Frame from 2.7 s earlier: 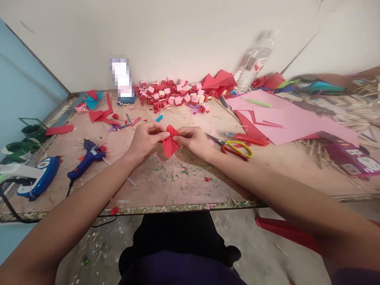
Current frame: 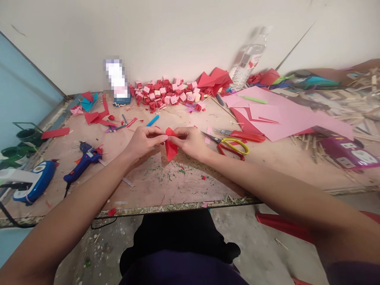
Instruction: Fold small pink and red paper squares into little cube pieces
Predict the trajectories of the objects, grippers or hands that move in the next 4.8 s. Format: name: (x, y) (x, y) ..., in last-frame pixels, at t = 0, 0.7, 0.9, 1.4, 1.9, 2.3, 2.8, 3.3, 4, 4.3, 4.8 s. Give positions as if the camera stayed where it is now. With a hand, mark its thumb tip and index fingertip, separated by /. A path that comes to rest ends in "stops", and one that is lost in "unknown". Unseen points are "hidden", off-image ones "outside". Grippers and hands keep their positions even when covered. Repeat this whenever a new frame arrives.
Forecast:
left hand: (171, 137)/(167, 138) (165, 132)/(162, 132) (166, 132)/(162, 132) (170, 135)/(166, 135) (171, 139)/(169, 141) (171, 138)/(170, 143) (166, 135)/(167, 138) (165, 137)/(165, 144) (164, 135)/(165, 139) (163, 134)/(165, 136) (163, 137)/(163, 139)
right hand: (165, 137)/(171, 144) (168, 134)/(171, 134) (167, 135)/(169, 134) (167, 136)/(168, 137) (165, 137)/(171, 134) (165, 135)/(169, 136) stops

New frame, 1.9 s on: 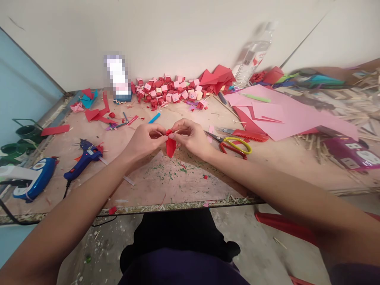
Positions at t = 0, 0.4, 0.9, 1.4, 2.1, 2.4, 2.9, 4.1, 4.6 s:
left hand: (173, 137)/(171, 139) (173, 136)/(172, 142) (168, 134)/(168, 137) (167, 135)/(166, 142) (165, 134)/(167, 137) (165, 133)/(167, 134) (165, 135)/(165, 138) (164, 136)/(170, 136) (167, 133)/(171, 137)

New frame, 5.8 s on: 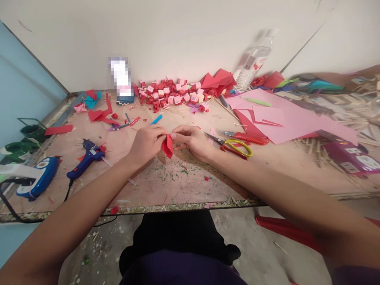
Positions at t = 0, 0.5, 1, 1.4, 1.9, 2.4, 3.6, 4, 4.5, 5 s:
folded red paper piece: (167, 146) (169, 144) (170, 143) (168, 145) (173, 143) (175, 141) (169, 132) stops
left hand: (164, 134)/(171, 140) (164, 134)/(172, 137) (165, 134)/(168, 140) (163, 135)/(162, 145) (167, 134)/(166, 143) (171, 139)/(177, 134) (174, 141)/(159, 140) (171, 132)/(165, 135) (172, 132)/(169, 133) (170, 131)/(169, 134)
right hand: (168, 134)/(172, 136) (169, 135)/(172, 136) (171, 134)/(173, 134) (170, 136)/(171, 136) (173, 135)/(174, 134) (173, 134)/(174, 133) (169, 135)/(170, 133) (169, 132)/(167, 130) (169, 134)/(168, 129) (169, 135)/(173, 132)

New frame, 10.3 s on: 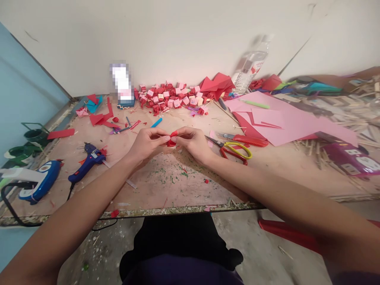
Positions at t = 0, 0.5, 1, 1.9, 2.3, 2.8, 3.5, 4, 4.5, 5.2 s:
folded red paper piece: (172, 139) (171, 140) (169, 138) (169, 142) (167, 140) (168, 130) (169, 132) (170, 133) (170, 132) (168, 131)
left hand: (171, 138)/(170, 138) (169, 143)/(172, 146) (167, 137)/(169, 139) (165, 140)/(169, 141) (167, 137)/(169, 137) (165, 128)/(168, 127) (165, 129)/(170, 130) (166, 129)/(171, 131) (165, 129)/(168, 131) (165, 128)/(168, 129)
right hand: (169, 138)/(172, 137) (168, 137)/(171, 140) (172, 136)/(172, 135) (168, 139)/(170, 139) (169, 133)/(172, 137) (168, 125)/(167, 128) (170, 128)/(168, 129) (169, 129)/(169, 130) (170, 129)/(169, 131) (168, 128)/(170, 128)

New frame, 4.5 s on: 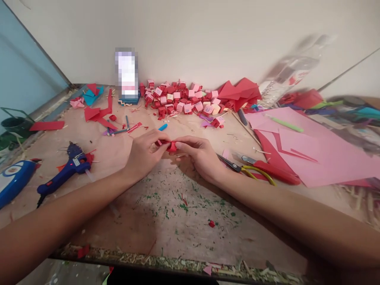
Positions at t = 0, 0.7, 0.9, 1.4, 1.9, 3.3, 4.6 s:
right hand: (172, 145)/(170, 145) (170, 143)/(173, 141) (170, 144)/(173, 141) (172, 143)/(174, 140) (174, 142)/(177, 138) (168, 146)/(174, 143) (166, 147)/(169, 145)

